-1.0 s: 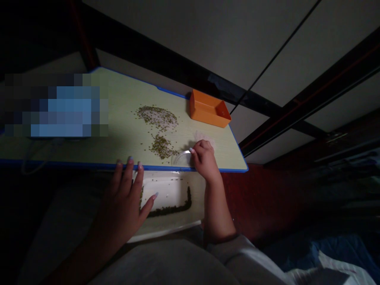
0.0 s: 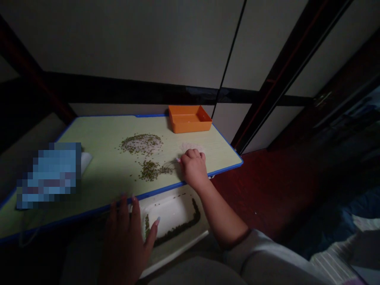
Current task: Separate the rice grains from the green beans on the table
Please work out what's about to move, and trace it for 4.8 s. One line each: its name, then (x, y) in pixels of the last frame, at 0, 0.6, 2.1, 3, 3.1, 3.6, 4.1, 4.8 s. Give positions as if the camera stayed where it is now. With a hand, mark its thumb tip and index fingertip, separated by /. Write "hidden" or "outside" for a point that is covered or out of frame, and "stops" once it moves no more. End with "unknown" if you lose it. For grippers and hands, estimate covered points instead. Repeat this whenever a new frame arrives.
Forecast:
clear plastic semicircular scraper: (171, 166) (177, 160) (186, 164) (185, 163) (187, 161) (180, 166) (178, 166) (178, 163)
right hand: (178, 160)/(180, 163) (183, 154)/(184, 157) (195, 158)/(194, 161) (194, 156)/(195, 160) (195, 156)/(195, 160) (189, 158)/(190, 163) (188, 160)/(189, 163) (190, 155)/(190, 159)

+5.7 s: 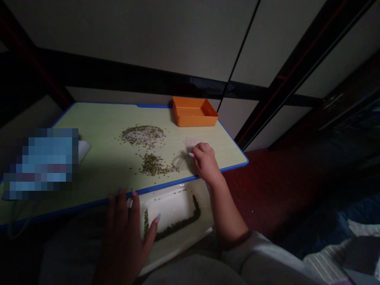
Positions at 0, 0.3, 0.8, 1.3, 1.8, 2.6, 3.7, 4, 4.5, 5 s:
clear plastic semicircular scraper: (183, 162) (184, 162) (184, 165) (184, 167) (183, 167) (176, 166) (174, 164) (171, 165) (170, 168) (163, 172)
right hand: (191, 154)/(190, 156) (192, 154)/(190, 157) (190, 157)/(189, 160) (189, 158)/(190, 163) (189, 158)/(189, 163) (181, 160)/(183, 163) (178, 157)/(180, 162) (175, 159)/(177, 163) (176, 161)/(177, 164) (170, 164)/(172, 168)

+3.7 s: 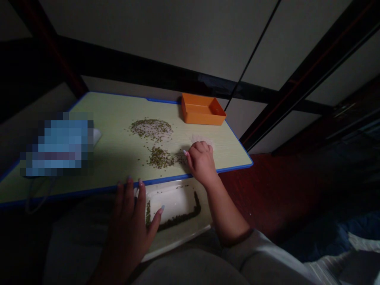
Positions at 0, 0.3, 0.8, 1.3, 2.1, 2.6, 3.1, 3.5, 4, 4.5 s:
clear plastic semicircular scraper: (180, 158) (177, 159) (176, 162) (169, 166) (167, 161) (166, 163) (162, 168) (188, 151) (185, 155) (189, 155)
right hand: (185, 153)/(186, 157) (182, 154)/(182, 158) (182, 156)/(183, 159) (176, 159)/(178, 163) (174, 155)/(176, 160) (172, 156)/(175, 161) (169, 160)/(170, 163) (201, 146)/(199, 152) (196, 149)/(195, 154) (201, 148)/(199, 153)

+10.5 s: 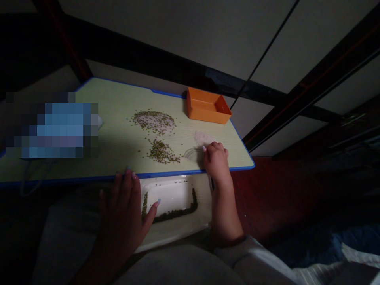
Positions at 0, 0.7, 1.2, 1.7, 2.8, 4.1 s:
clear plastic semicircular scraper: (194, 155) (192, 152) (186, 152) (195, 149) (202, 148) (187, 148)
right hand: (205, 149)/(203, 154) (204, 147)/(202, 152) (196, 146)/(195, 151) (205, 144)/(205, 149) (213, 143)/(211, 148) (195, 142)/(195, 145)

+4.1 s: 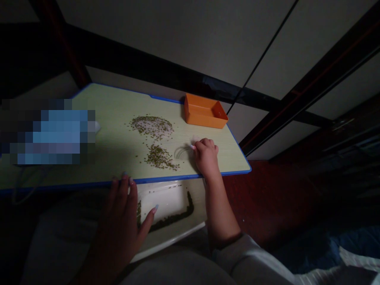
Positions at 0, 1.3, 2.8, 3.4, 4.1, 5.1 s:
clear plastic semicircular scraper: (185, 153) (191, 165) (193, 156) (197, 153) (198, 154) (189, 168)
right hand: (193, 147)/(193, 150) (199, 157)/(198, 161) (203, 151)/(202, 155) (210, 149)/(207, 152) (209, 150)/(206, 153) (196, 159)/(196, 164)

